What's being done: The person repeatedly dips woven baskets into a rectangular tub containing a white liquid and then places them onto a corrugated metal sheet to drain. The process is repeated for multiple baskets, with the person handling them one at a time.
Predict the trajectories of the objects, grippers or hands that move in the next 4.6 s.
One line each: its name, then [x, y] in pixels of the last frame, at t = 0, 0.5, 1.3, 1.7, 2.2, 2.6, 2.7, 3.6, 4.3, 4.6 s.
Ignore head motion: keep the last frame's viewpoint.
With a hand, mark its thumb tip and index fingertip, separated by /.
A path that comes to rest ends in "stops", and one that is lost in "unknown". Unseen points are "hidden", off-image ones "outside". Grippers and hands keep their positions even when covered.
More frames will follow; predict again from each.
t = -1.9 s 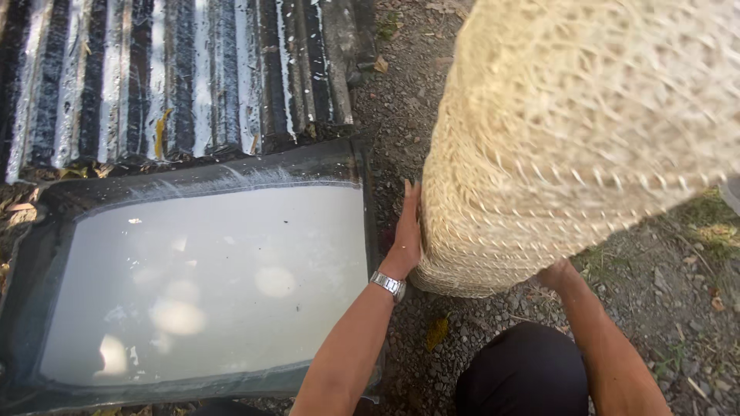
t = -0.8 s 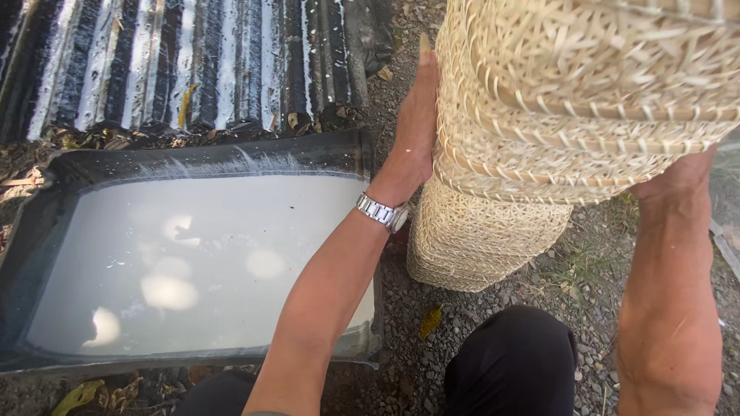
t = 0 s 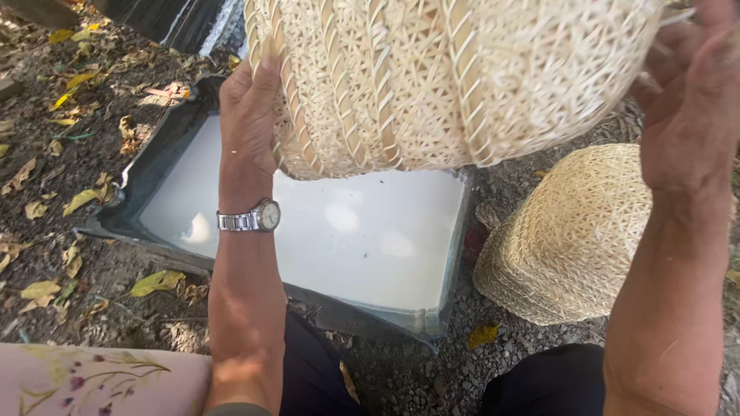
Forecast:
stack of five woven baskets: [439, 81] [328, 172] [356, 212] [356, 216] [356, 212] [362, 217] [363, 215] [345, 224] [356, 237] [350, 238]
left hand: [270, 58]/[287, 43] [259, 144]/[261, 151] [305, 181]/[295, 172] [303, 180]/[287, 169] [302, 185]/[293, 182] [310, 182]/[300, 179] [312, 188]/[303, 188] [302, 210]/[296, 203] [309, 214]/[297, 225] [290, 217]/[283, 201]
right hand: [722, 60]/[664, 16] [411, 189]/[430, 174] [435, 202]/[421, 214] [429, 205]/[417, 228] [437, 214]/[414, 227] [438, 218]/[426, 228] [436, 217]/[428, 222] [412, 231]/[420, 239] [431, 234]/[409, 249] [427, 230]/[417, 243]

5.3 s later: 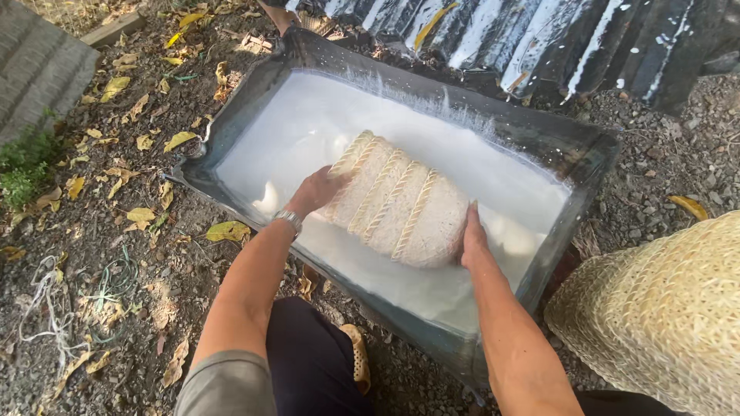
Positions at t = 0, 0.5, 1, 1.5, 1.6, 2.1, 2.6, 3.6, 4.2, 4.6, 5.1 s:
stack of five woven baskets: [395, 201] [389, 215] [386, 221] [411, 202] [417, 191] [411, 146] [409, 142] outside outside outside hidden
left hand: [348, 180]/[332, 170] [342, 172]/[328, 173] [359, 164]/[339, 176] [344, 151]/[344, 160] [342, 162]/[346, 141] [312, 145]/[337, 137] [321, 164]/[339, 144] outside outside outside [717, 39]/outside
right hand: [475, 202]/[455, 209] [479, 224]/[452, 227] [475, 228]/[444, 227] [512, 193]/[496, 193] [510, 168]/[512, 170] [483, 80]/[531, 55] outside/[504, 12] [463, 87]/[489, 32] [458, 105]/[478, 52] [497, 281]/[517, 241] outside

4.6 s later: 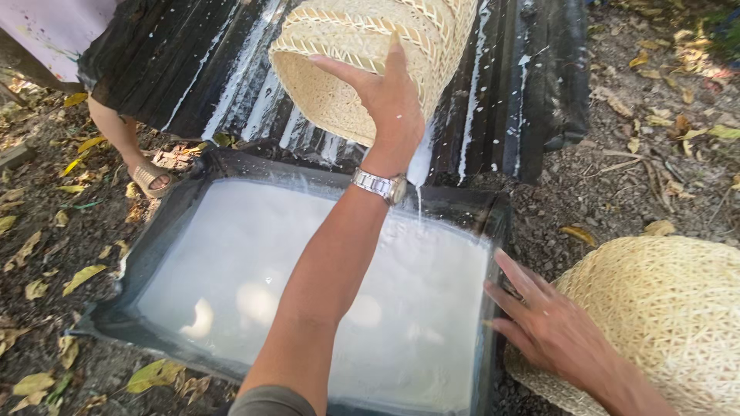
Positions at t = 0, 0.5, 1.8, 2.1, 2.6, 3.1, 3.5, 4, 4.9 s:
stack of six woven baskets: [653, 324] [653, 324] [703, 340] [708, 346] [476, 342] [323, 354] [271, 358] [244, 343] [274, 359]
pair of nested woven baskets: [566, 354] [566, 354] [530, 337] [548, 325] [448, 258] [194, 323] [203, 320] [182, 304] [201, 319]
left hand: [396, 41]/[315, 59] [528, 120]/[487, 55] [532, 317]/[496, 307] [539, 323]/[530, 329] [441, 266]/[439, 249] [132, 361]/[152, 350] [189, 305]/[170, 298] [168, 300]/[153, 281] [191, 309]/[165, 298]
right hand: [493, 326]/[490, 284] outside outside outside [616, 353]/[605, 338] unknown

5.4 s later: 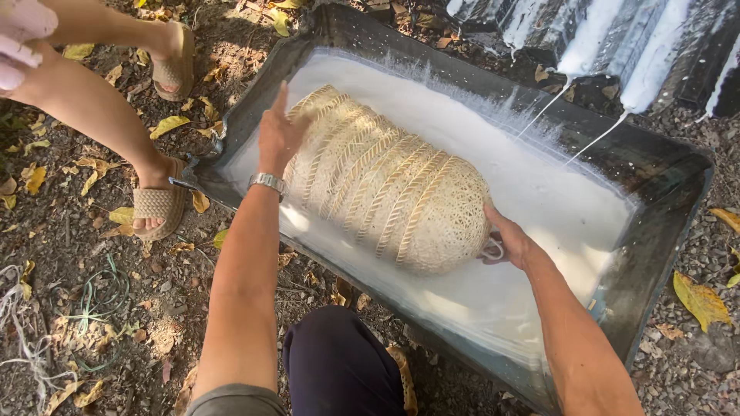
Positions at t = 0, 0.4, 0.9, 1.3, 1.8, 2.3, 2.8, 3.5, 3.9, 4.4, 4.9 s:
stack of six woven baskets: [407, 196] [407, 201] [417, 188] [410, 191] [413, 188] [407, 185] [413, 182] [403, 166] [408, 161] [405, 138] [409, 151]
pair of nested woven baskets: [318, 141] [315, 147] [320, 133] [305, 148] [308, 149] [304, 155] [305, 146] [294, 141] [301, 137] [299, 114] [302, 131]
left hand: [306, 118]/[281, 93] [308, 124]/[283, 107] [298, 136]/[292, 141] [291, 142]/[273, 116] [300, 140]/[274, 124] [295, 141]/[269, 124] [299, 138]/[262, 113] [278, 136]/[253, 122] [289, 101]/[263, 100] [295, 107]/[251, 80] [300, 115]/[283, 126]
right hand: [488, 204]/[476, 213] [498, 198]/[475, 218] [507, 204]/[488, 210] [517, 203]/[490, 211] [515, 204]/[488, 213] [507, 191]/[477, 214] [516, 187]/[509, 205] [504, 165]/[521, 158] [503, 164]/[501, 175] [503, 167]/[478, 186] [490, 160]/[475, 169]

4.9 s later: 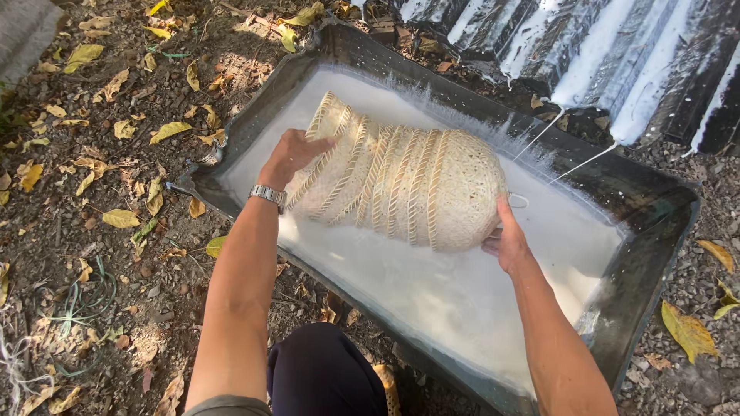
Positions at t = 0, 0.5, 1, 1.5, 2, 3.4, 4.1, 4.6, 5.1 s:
stack of six woven baskets: [428, 187] [424, 183] [449, 190] [446, 190] [420, 206] [402, 204] [404, 192] [394, 186] [416, 159]
pair of nested woven baskets: [330, 159] [323, 162] [334, 178] [341, 175] [273, 137] outside outside outside outside
left hand: [330, 145]/[312, 153] [338, 152]/[329, 152] [334, 155]/[329, 153] [348, 162]/[339, 162] [241, 133]/[244, 121] outside [358, 178]/[321, 151] [365, 184]/[335, 177] [362, 166]/[352, 155]
right hand: [506, 202]/[488, 210] [508, 205]/[477, 196] [542, 222]/[525, 233] [393, 223]/[403, 194] [395, 254]/[386, 222] [427, 236]/[436, 216] [507, 203]/[532, 208] [488, 187]/[485, 188] [511, 151]/[519, 147]

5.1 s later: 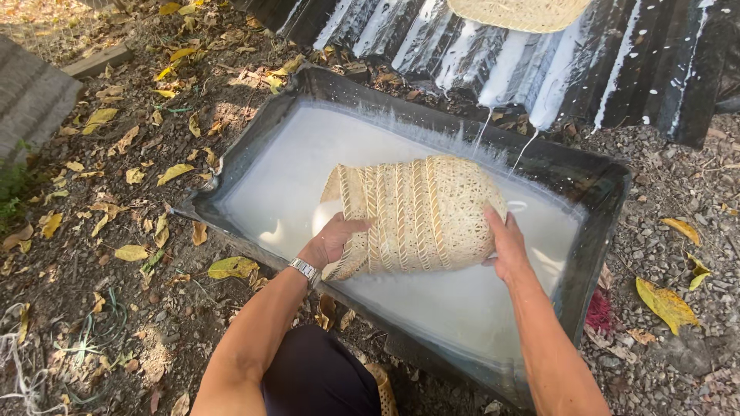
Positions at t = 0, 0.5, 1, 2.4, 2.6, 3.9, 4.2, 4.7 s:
stack of six woven baskets: [413, 216] [414, 175] [372, 104] [682, 44] [682, 44] [682, 44] [682, 44] outside
left hand: [368, 223]/[360, 217] [346, 208]/[355, 192] [320, 173]/[321, 148] [435, 149]/[420, 148] [463, 282]/[430, 258] [402, 290]/[389, 292] [357, 236]/[350, 238] [415, 76]/[398, 98]
right hand: [489, 208]/[499, 208] [461, 177]/[506, 146] [436, 65]/[477, 28] [529, 294]/[540, 262] [498, 319]/[512, 287] [560, 375]/[559, 373] [528, 278]/[540, 286] outside

